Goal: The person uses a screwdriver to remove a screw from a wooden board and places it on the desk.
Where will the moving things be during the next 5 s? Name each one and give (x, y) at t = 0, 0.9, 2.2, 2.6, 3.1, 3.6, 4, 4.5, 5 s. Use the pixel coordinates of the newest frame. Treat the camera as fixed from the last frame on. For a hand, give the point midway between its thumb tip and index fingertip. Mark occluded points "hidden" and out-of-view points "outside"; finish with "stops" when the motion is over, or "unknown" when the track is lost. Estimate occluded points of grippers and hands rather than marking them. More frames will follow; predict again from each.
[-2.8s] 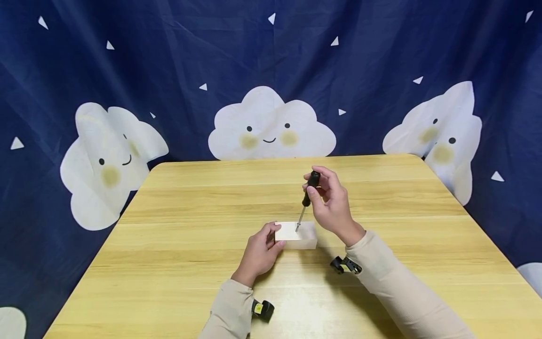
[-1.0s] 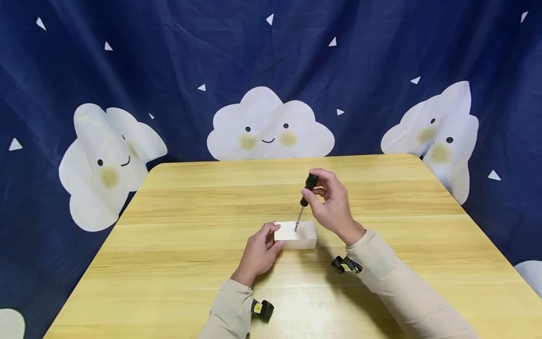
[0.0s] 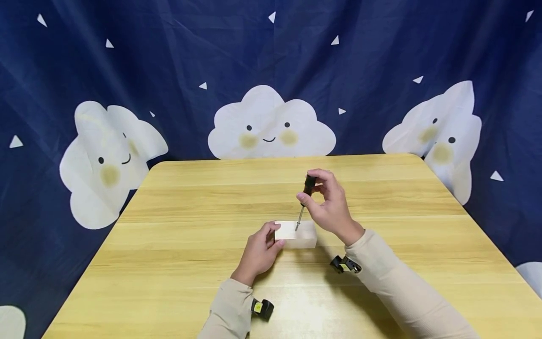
black-handled screwdriver: (305, 198) (306, 196) (308, 194) (305, 196) (305, 194) (307, 193) (307, 194) (313, 193) (319, 189)
left hand: (281, 234) (281, 234) (281, 235) (281, 235) (281, 235) (281, 234) (281, 234) (281, 235) (286, 223)
right hand: (303, 183) (305, 179) (308, 178) (306, 178) (308, 176) (309, 175) (309, 176) (315, 179) (322, 183)

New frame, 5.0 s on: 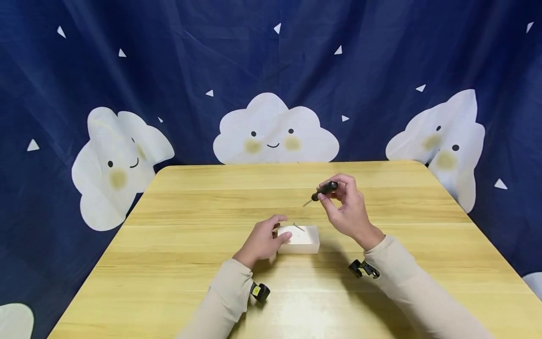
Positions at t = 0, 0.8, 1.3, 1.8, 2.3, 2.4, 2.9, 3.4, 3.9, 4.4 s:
black-handled screwdriver: (321, 193) (331, 200) (335, 202) (341, 203) (346, 207) (347, 208) (347, 214) (345, 222) (342, 224) (338, 230)
small metal screw: (298, 227) (299, 228) (298, 224) (279, 224) (260, 223) (257, 223) hidden hidden hidden hidden
left hand: (288, 227) (296, 227) (293, 225) (277, 218) (257, 225) (254, 225) (248, 233) (248, 234) (250, 239) (252, 244)
right hand: (324, 188) (335, 198) (340, 199) (349, 203) (354, 212) (354, 214) (352, 222) (347, 228) (339, 238) (337, 249)

